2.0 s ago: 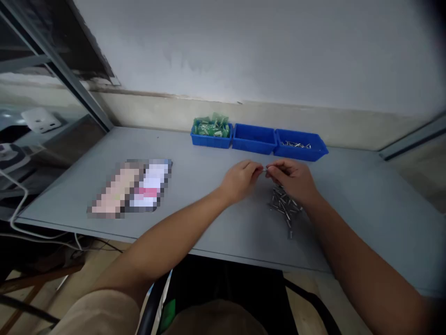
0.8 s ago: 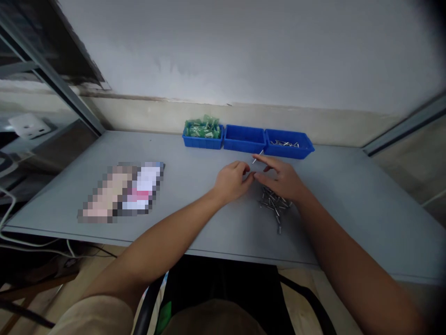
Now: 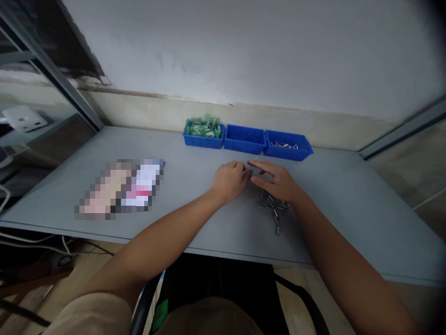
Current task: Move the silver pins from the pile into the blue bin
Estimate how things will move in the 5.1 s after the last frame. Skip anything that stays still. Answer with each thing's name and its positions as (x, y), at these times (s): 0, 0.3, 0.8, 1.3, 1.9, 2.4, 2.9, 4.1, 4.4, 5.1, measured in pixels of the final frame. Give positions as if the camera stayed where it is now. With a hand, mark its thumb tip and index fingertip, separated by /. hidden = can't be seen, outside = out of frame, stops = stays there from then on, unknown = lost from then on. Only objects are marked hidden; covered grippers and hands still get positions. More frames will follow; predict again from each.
silver pin: (248, 167) (256, 161) hidden hidden hidden hidden hidden hidden hidden hidden
silver pin: hidden hidden hidden hidden hidden hidden hidden (265, 174) (259, 166) (263, 148)
left hand: (250, 170)/(243, 172) (251, 172)/(246, 173) (265, 200)/(264, 188) (263, 197)/(262, 188) (257, 187)/(257, 179) (243, 170)/(242, 171) (243, 172)/(242, 172) (246, 173)/(247, 166) (254, 176)/(252, 171) (245, 169)/(243, 164)
right hand: (252, 178)/(247, 162) (256, 174)/(251, 158) (276, 147)/(288, 131) (273, 149)/(276, 142) (278, 150)/(283, 138) (262, 179)/(262, 175) (262, 180)/(259, 182) (268, 167)/(267, 167) (261, 160)/(263, 159) (268, 159)/(266, 145)

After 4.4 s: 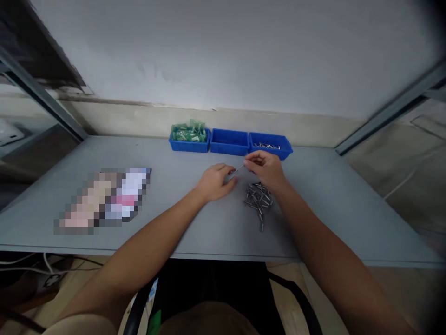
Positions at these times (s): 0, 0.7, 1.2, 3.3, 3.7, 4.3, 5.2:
silver pin: (242, 167) (245, 150) hidden hidden hidden hidden hidden
silver pin: hidden hidden hidden hidden (247, 178) (242, 165) (235, 168)
left hand: (237, 177)/(236, 172) (229, 171)/(228, 166) (230, 175)/(229, 172) unknown
right hand: (243, 162)/(245, 160) (249, 160)/(248, 147) (264, 160)/(272, 141) (253, 174)/(254, 178) (249, 171)/(251, 175) (247, 161)/(245, 162) (241, 177)/(232, 160)

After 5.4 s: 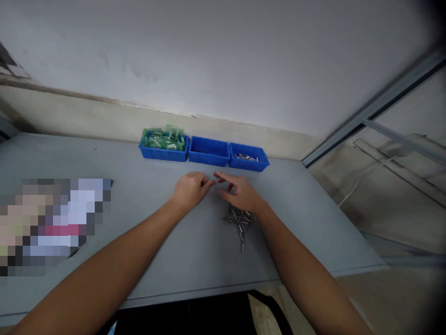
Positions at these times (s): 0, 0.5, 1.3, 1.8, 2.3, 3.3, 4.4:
left hand: (213, 182)/(205, 186) (209, 180)/(211, 182) (211, 186)/(212, 184) (210, 186)/(211, 184) (209, 186)/(211, 184) (209, 186)/(212, 184) (215, 187)/(210, 197)
right hand: (220, 191)/(213, 172) (222, 190)/(215, 169) (241, 170)/(252, 153) (241, 172)/(250, 154) (242, 173)/(250, 154) (227, 201)/(231, 204) (223, 183)/(217, 173)

